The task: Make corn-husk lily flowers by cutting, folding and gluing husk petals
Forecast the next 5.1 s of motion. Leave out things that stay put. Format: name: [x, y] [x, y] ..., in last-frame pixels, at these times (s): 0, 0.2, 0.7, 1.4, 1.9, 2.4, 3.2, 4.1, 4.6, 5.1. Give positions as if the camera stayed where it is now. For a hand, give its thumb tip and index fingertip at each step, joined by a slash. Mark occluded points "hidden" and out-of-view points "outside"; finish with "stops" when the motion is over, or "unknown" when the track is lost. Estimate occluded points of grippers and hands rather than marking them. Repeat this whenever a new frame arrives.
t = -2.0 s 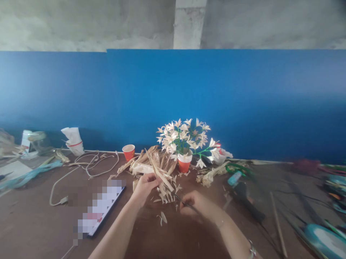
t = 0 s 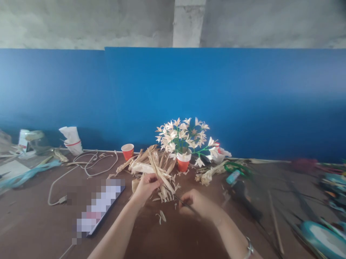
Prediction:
black-handled scissors: [184, 203] [183, 201] [185, 189] [185, 187] [185, 187] [186, 186] [182, 199] [184, 204] [183, 203] [179, 207]
long dried corn husk: [160, 175] [159, 174] [157, 173] [161, 179] [161, 179] [154, 174] [146, 171] [145, 171] [144, 171] [140, 170]
husk offcut with petal-shaped holes: [166, 196] [166, 196] [166, 196] [166, 196] [166, 196] [166, 196] [166, 196] [166, 196] [161, 194] [155, 196]
left hand: [165, 181]/[164, 181] [162, 179]/[162, 179] [161, 178]/[160, 175] [170, 184]/[168, 184] [168, 185]/[167, 185] [161, 176]/[160, 176] [151, 170]/[150, 170] [151, 169]/[149, 171] [151, 169]/[149, 171] [144, 167]/[142, 169]
right hand: [179, 212]/[180, 213] [182, 213]/[182, 212] [177, 200]/[180, 196] [176, 190]/[180, 185] [175, 191]/[179, 186] [176, 189]/[182, 186] [184, 207]/[183, 208] [191, 213]/[188, 215] [190, 212]/[186, 215] [182, 216]/[180, 221]

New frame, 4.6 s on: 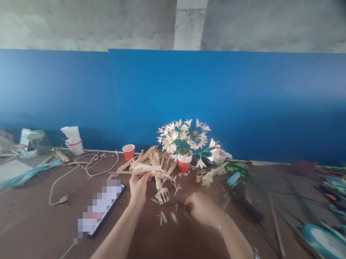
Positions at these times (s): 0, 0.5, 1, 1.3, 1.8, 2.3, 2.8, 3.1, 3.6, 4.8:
black-handled scissors: [184, 204] [180, 208] [176, 217] [187, 188] [187, 187] [185, 187] [186, 187] [177, 201] [175, 201] [177, 197]
long dried corn husk: [145, 172] [141, 171] [141, 170] [157, 174] [165, 180] [167, 184] [166, 177] [156, 171] [156, 171] [159, 172]
husk offcut with petal-shaped holes: [162, 195] [156, 196] [149, 218] stops
left hand: [151, 170]/[150, 171] [145, 168]/[143, 169] [147, 167]/[144, 166] [167, 179]/[163, 175] [174, 194]/[171, 177] [178, 194]/[176, 197] [171, 182]/[169, 189] [158, 173]/[156, 179] [158, 173]/[156, 179] [162, 175]/[161, 181]
right hand: [191, 213]/[187, 216] [182, 217]/[181, 222] [171, 226]/[170, 222] [173, 191]/[179, 182] [177, 190]/[180, 186] [173, 194]/[178, 188] [175, 192]/[178, 187] [171, 208]/[172, 207] [169, 207]/[170, 208] [170, 199]/[174, 207]

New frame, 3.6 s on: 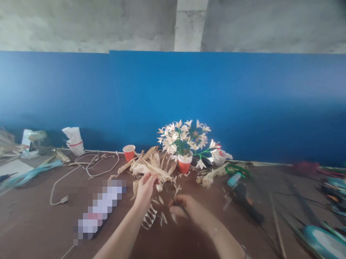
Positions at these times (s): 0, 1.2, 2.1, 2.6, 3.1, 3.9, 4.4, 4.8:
black-handled scissors: [176, 201] [178, 198] [178, 200] [177, 200] [177, 200] [178, 203] [181, 205] [181, 206]
long dried corn husk: [157, 171] [160, 173] [158, 172] [157, 172] [157, 172] [159, 173] [160, 174] [162, 177]
left hand: [158, 174]/[156, 180] [163, 176]/[162, 182] [161, 177]/[160, 181] [160, 176]/[158, 181] [160, 176]/[159, 181] [161, 178]/[161, 183] [162, 183]/[162, 188] [162, 186]/[163, 190]
right hand: [169, 208]/[171, 209] [170, 200]/[175, 208] [171, 202]/[174, 209] [169, 205]/[174, 211] [169, 205]/[174, 211] [170, 211]/[176, 214] [173, 213]/[177, 215] [176, 216]/[178, 217]

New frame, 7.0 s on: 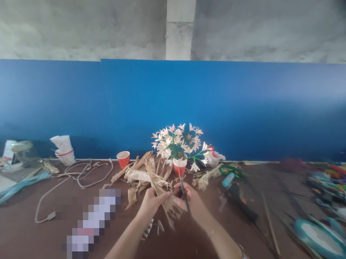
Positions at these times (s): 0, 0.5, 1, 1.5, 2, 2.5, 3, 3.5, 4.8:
black-handled scissors: [183, 191] [190, 188] [184, 191] [186, 188] [173, 201] [174, 200] [173, 198] [178, 192] [175, 202]
long dried corn husk: [162, 191] [166, 195] [160, 186] [162, 187] [148, 182] [152, 185] [153, 186] [150, 182] [151, 183]
ragged husk offcut: hidden hidden hidden hidden hidden hidden [170, 180] [177, 185] [177, 185]
left hand: [172, 192]/[170, 193] [173, 202]/[172, 197] [164, 188]/[162, 186] [167, 191]/[164, 183] [155, 179]/[155, 180] [162, 182]/[160, 184] [161, 183]/[160, 187] [161, 183]/[159, 182] [157, 180]/[157, 181]
right hand: [174, 198]/[176, 189] [180, 190]/[182, 183] [173, 197]/[177, 187] [177, 193]/[180, 185] [165, 208]/[167, 204] [164, 205]/[168, 207] [165, 204]/[168, 207] [170, 197]/[172, 194] [167, 204]/[170, 206]

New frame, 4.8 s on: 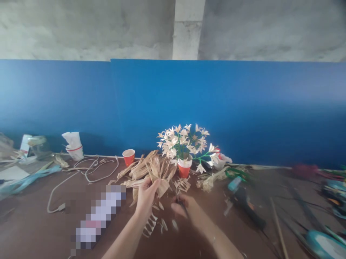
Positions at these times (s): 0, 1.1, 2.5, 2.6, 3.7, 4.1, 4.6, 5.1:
black-handled scissors: [179, 202] [176, 205] [179, 210] stops
right hand: [171, 204]/[174, 206] [168, 209]/[171, 214] [175, 217]/[177, 222] [175, 216]/[177, 221] [175, 225]/[176, 224] [175, 221]/[176, 222] [172, 220]/[175, 220] [171, 220]/[175, 219]

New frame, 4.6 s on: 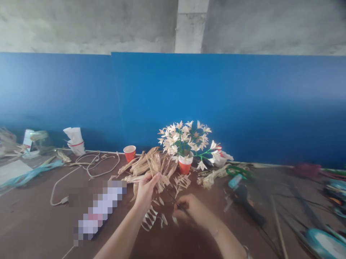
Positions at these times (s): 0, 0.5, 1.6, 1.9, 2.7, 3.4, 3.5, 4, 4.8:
left hand: [161, 174]/[161, 177] [161, 174]/[161, 178] [161, 175]/[158, 181] [161, 176]/[159, 182] [162, 177]/[162, 178] [165, 180]/[164, 182] [165, 180]/[165, 183] [166, 181]/[165, 185] [166, 182]/[164, 188]

